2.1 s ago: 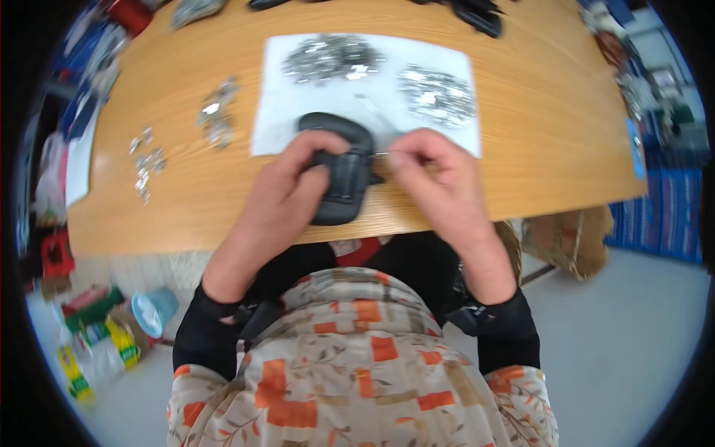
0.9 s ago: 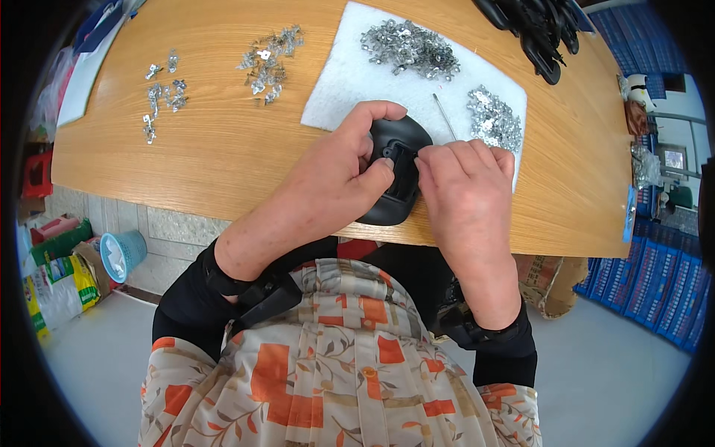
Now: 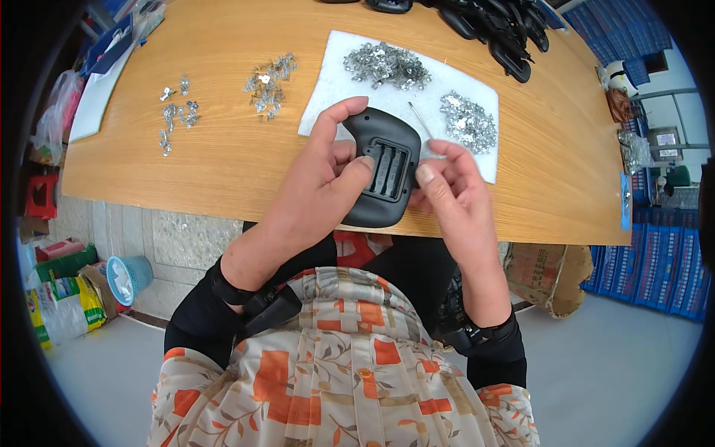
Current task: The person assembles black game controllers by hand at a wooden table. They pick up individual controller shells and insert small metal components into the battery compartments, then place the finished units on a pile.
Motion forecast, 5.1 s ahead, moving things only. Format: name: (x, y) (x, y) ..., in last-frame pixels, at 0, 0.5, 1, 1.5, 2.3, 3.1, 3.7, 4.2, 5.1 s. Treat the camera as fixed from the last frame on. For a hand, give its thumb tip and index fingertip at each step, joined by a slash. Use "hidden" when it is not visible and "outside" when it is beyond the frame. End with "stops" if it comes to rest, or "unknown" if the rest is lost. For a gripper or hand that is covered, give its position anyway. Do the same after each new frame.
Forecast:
black controller shell: (382, 168) (379, 196) (371, 190) (343, 196) (355, 163) (302, 163) (328, 161) (333, 169) (336, 172)
small metal battery contact: hidden hidden hidden hidden hidden hidden (345, 130) (358, 149) hidden
left hand: (366, 164)/(364, 108) (372, 177)/(387, 124) (356, 156)/(375, 136) (358, 150)/(377, 137) (336, 145)/(319, 105) (293, 144)/(291, 109) (336, 138)/(339, 139) (323, 142)/(336, 119) (329, 151)/(335, 120)
right hand: (420, 172)/(424, 151) (395, 200)/(393, 184) (406, 198)/(391, 175) (370, 154)/(361, 151) (390, 196)/(383, 167) (389, 93)/(389, 87) (362, 143)/(364, 133) (368, 154)/(371, 148) (359, 155)/(365, 146)

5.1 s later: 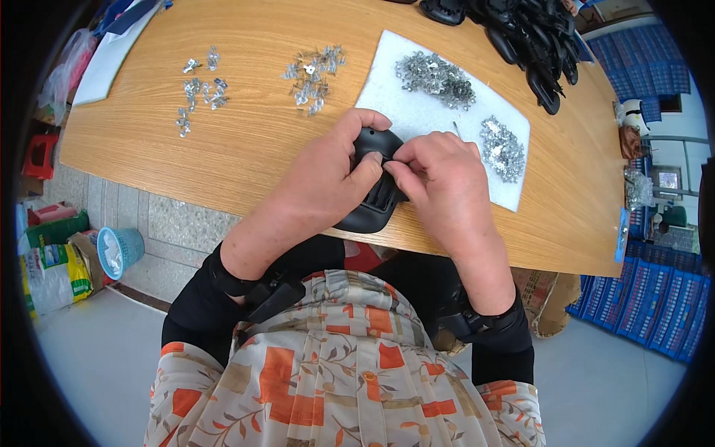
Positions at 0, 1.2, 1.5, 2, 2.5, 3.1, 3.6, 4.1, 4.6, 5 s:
black controller shell: (373, 182) (392, 201) (395, 200) (396, 203) (362, 189) (354, 188) (371, 189) (441, 179) (303, 190) (304, 188)
left hand: (370, 160)/(379, 128) (375, 181)/(386, 140) (382, 181)/(389, 138) (375, 178)/(388, 140) (384, 164)/(396, 175) (383, 194)/(400, 180) (401, 179)/(413, 170) (411, 183)/(403, 123) (304, 161)/(309, 132) (309, 169)/(314, 158)
right hand: (401, 169)/(410, 162) (423, 171)/(418, 167) (426, 170)/(423, 165) (428, 167)/(420, 166) (393, 170)/(398, 152) (416, 178)/(412, 159) (405, 203)/(407, 168) (472, 213)/(463, 182) (367, 88)/(363, 79) (331, 112)/(328, 104)

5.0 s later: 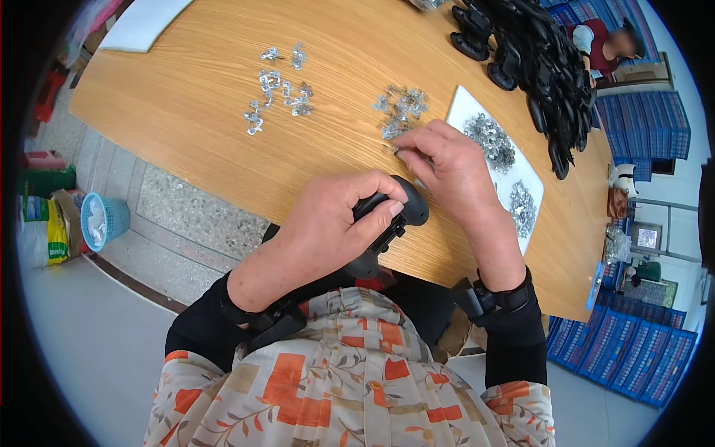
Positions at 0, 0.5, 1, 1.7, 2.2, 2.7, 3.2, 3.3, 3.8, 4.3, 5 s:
black controller shell: (383, 223) (382, 224) (385, 227) (380, 219) (381, 218) (399, 226) (416, 233) (416, 234) (414, 239) (399, 220) (393, 218)
small metal battery contact: (394, 149) (411, 152) (405, 180) (405, 199) hidden hidden hidden hidden hidden hidden hidden
left hand: (393, 207)/(396, 197) (396, 193)/(395, 189) (399, 189)/(396, 189) (375, 177)/(391, 175) (371, 174)/(387, 173) (384, 188)/(401, 156) (408, 221)/(429, 175) (410, 225)/(425, 177) (406, 214)/(418, 183) (390, 186)/(417, 216) (392, 193)/(425, 213)
right hand: (409, 154)/(407, 145) (422, 158)/(422, 148) (419, 185)/(417, 177) (411, 201)/(419, 203) (413, 217)/(412, 196) (447, 208)/(439, 192) (451, 218)/(438, 214) (451, 219)/(440, 215) (470, 214)/(449, 200) (432, 209)/(424, 204) (427, 208)/(422, 209)

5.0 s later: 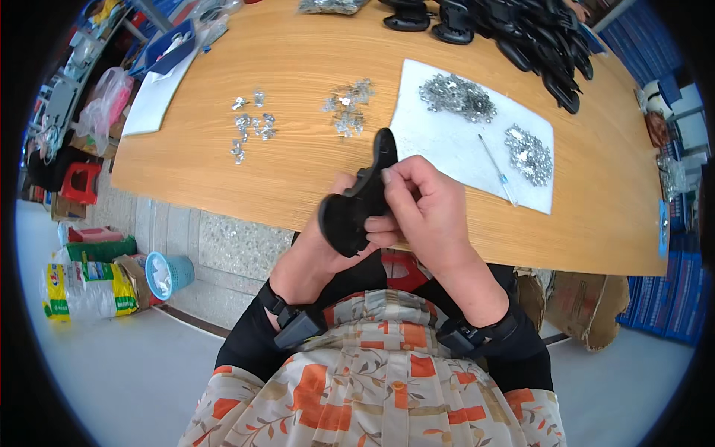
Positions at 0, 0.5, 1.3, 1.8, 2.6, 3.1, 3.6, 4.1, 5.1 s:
black controller shell: (361, 197) (389, 181) (322, 197) (326, 205) (326, 209) (329, 201) (331, 200) (348, 203) (380, 209)
small metal battery contact: hidden hidden hidden (301, 127) (327, 150) (327, 169) hidden hidden hidden
left hand: (358, 175)/(389, 184) (371, 167)/(367, 129) (313, 169)/(316, 158) (316, 167)/(326, 164) (316, 158)/(335, 167) (304, 161)/(321, 151) (313, 173)/(324, 149) (333, 184)/(342, 148) (356, 202)/(362, 153)
right hand: (388, 178)/(389, 181) (412, 211)/(407, 177) (281, 101)/(293, 99) (309, 117)/(306, 113) (336, 145)/(338, 145) (337, 172)/(340, 169) (344, 174)/(339, 162) (362, 167)/(366, 159) (382, 176)/(389, 164)

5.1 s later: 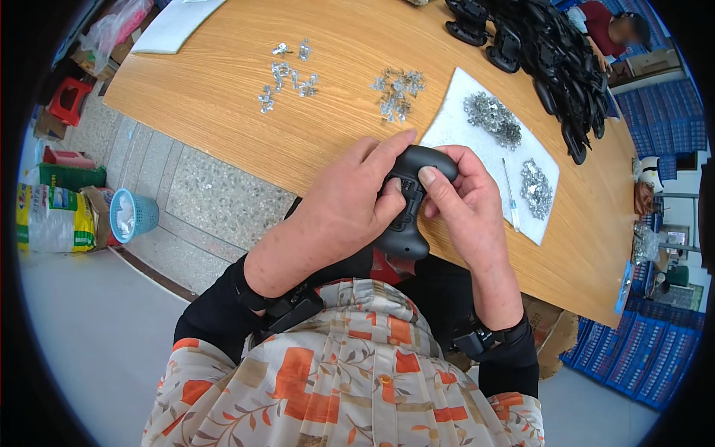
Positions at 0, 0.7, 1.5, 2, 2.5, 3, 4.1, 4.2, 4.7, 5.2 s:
black controller shell: (409, 201) (363, 177) (407, 212) (487, 230) (500, 241) (510, 269) (512, 358) (506, 360) hidden hidden
left hand: (385, 188)/(403, 141) (386, 175)/(408, 171) (426, 190)/(465, 202) (440, 183)/(486, 225) (500, 266)/(498, 220) (505, 258)/(506, 251) (530, 285)/(529, 280) (530, 285)/(529, 280) (514, 284)/(518, 280) (495, 261)/(498, 253)
right hand: (423, 170)/(428, 160) (401, 170)/(397, 169) (472, 193)/(471, 184) (532, 237)/(520, 230) (536, 260)/(527, 253) (539, 286)/(531, 279) (521, 373)/(515, 370) (518, 374)/(511, 370) (521, 359)/(521, 355) (581, 221)/(584, 212)

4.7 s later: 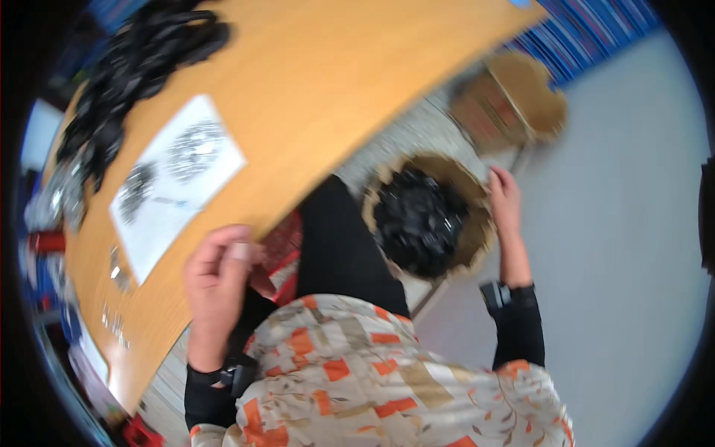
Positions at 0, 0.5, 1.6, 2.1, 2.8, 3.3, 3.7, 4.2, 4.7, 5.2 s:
black controller shell: hidden hidden (134, 116) (150, 150) (219, 202) (235, 195) (248, 174) (265, 160) (265, 166) (275, 158)
black controller shell: hidden hidden (119, 177) (128, 175) (163, 150) (161, 151) (150, 131) (161, 99) (161, 113) (161, 113)
left hand: (243, 245)/(249, 230) (208, 262)/(208, 251) (158, 280)/(157, 263) (128, 202)/(115, 184) (160, 175)/(142, 134) (157, 174)/(147, 130) (139, 147)/(139, 131) (153, 107)/(138, 92) (115, 176)/(115, 176) (116, 181)/(118, 185)
right hand: (490, 173)/(489, 168) (269, 65)/(264, 54) (135, 104)/(140, 92) (147, 124)/(155, 122) (231, 175)/(229, 172) (249, 169)/(249, 168) (267, 142)/(259, 140) (286, 130)/(279, 128) (286, 136)/(280, 133) (296, 129)/(288, 118)

